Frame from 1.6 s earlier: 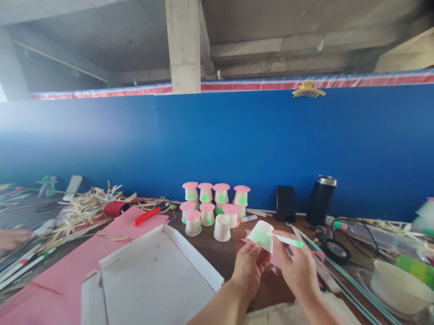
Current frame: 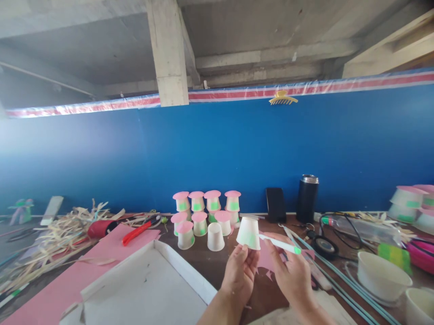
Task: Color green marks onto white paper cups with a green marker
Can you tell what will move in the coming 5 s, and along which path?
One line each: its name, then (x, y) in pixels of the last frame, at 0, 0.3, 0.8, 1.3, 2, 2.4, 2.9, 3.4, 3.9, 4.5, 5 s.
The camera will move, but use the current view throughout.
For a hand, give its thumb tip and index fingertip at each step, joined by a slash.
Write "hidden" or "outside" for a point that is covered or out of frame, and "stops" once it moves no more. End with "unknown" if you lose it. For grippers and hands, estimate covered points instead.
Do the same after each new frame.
white paper cup with green marks: (249, 233) (251, 234) (250, 235) (251, 237) (249, 237) (247, 237) (249, 239) (249, 239) (253, 241) (255, 244) (256, 245)
green marker with white barrel: (280, 244) (280, 243) (274, 241) (276, 240) (270, 243) (269, 244) (270, 243) (268, 244) (266, 247) (271, 243) (271, 244)
left hand: (246, 245)/(246, 242) (248, 245)/(248, 244) (248, 246)/(248, 244) (250, 246)/(251, 244) (250, 246)/(249, 246) (249, 246)/(249, 246) (250, 247)/(249, 248) (250, 247)/(249, 249) (254, 248)/(255, 251) (258, 250)/(260, 255) (261, 251)/(263, 255)
right hand: (269, 244)/(266, 234) (269, 243)/(266, 236) (264, 243)/(267, 250) (266, 243)/(265, 239) (263, 246)/(262, 244) stops

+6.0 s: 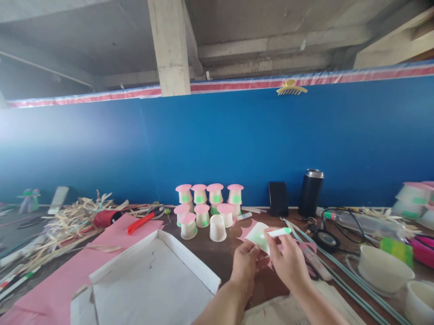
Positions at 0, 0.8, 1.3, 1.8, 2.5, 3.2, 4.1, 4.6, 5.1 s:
white paper cup with green marks: (259, 236) (257, 235) (256, 235) (255, 234) (254, 233) (253, 230) (251, 227) (255, 230) (256, 232)
left hand: (263, 242)/(265, 245) (261, 241)/(263, 245) (260, 240)/(262, 244) (261, 241)/(263, 238) (260, 239)/(260, 237) (259, 238)/(260, 238) (247, 234)/(251, 234) (252, 234)/(257, 235) (254, 235)/(261, 236)

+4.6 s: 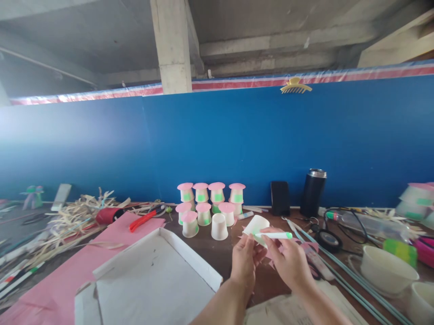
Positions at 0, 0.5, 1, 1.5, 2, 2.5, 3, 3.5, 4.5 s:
green marker with white barrel: (275, 236) (280, 233) (284, 232) (278, 235) (273, 235) (281, 236) (272, 239) stops

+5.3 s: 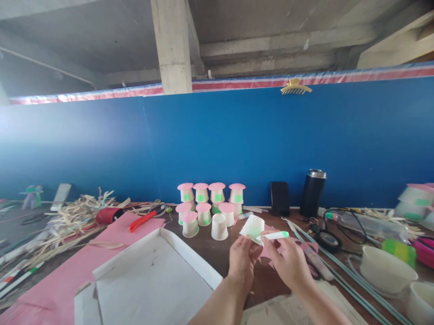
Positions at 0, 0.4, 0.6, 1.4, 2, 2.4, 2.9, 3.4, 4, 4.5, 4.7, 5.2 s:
white paper cup with green marks: (254, 228) (255, 229) (255, 230) (258, 230) (234, 214) (235, 215) (250, 223) (254, 228) stops
green marker with white barrel: (273, 236) (288, 233) (289, 233) (284, 235) (283, 235) (281, 236) (282, 238) (274, 237) (274, 236) (273, 236) (270, 236) (274, 235)
left hand: (252, 234)/(254, 235) (252, 234)/(253, 234) (249, 234)/(250, 234) (253, 234)/(255, 232) (232, 224)/(232, 222) (231, 225)/(231, 222) (245, 231)/(247, 229) (252, 234)/(254, 234) stops
right hand: (265, 238)/(263, 234) (275, 233)/(273, 229) (276, 232)/(275, 228) (272, 235)/(271, 230) (273, 236)/(270, 231) (270, 237)/(269, 233) (270, 238)/(266, 226) (266, 237)/(262, 230) stops

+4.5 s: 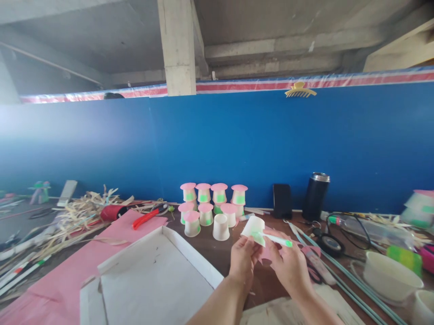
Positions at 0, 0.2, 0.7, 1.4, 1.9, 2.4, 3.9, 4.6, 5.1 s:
green marker with white barrel: (275, 238) (272, 238) (276, 238) (285, 239) (279, 237) (281, 238) stops
right hand: (267, 240)/(263, 234) (265, 241)/(262, 235) (267, 240)/(264, 234) (272, 238)/(269, 232) (269, 238)/(268, 234) (270, 238)/(268, 235) (269, 237)/(270, 237) (269, 238)/(272, 249) (269, 237)/(269, 247)

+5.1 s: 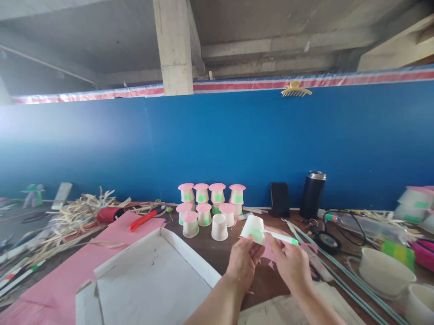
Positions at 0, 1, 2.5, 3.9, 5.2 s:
green marker with white barrel: (281, 237) (280, 237) (275, 240) (271, 243) (277, 238)
right hand: (267, 236)/(267, 245) (265, 237)/(264, 239) (264, 239)/(260, 236) (263, 241)/(259, 238) (267, 238)/(264, 236)

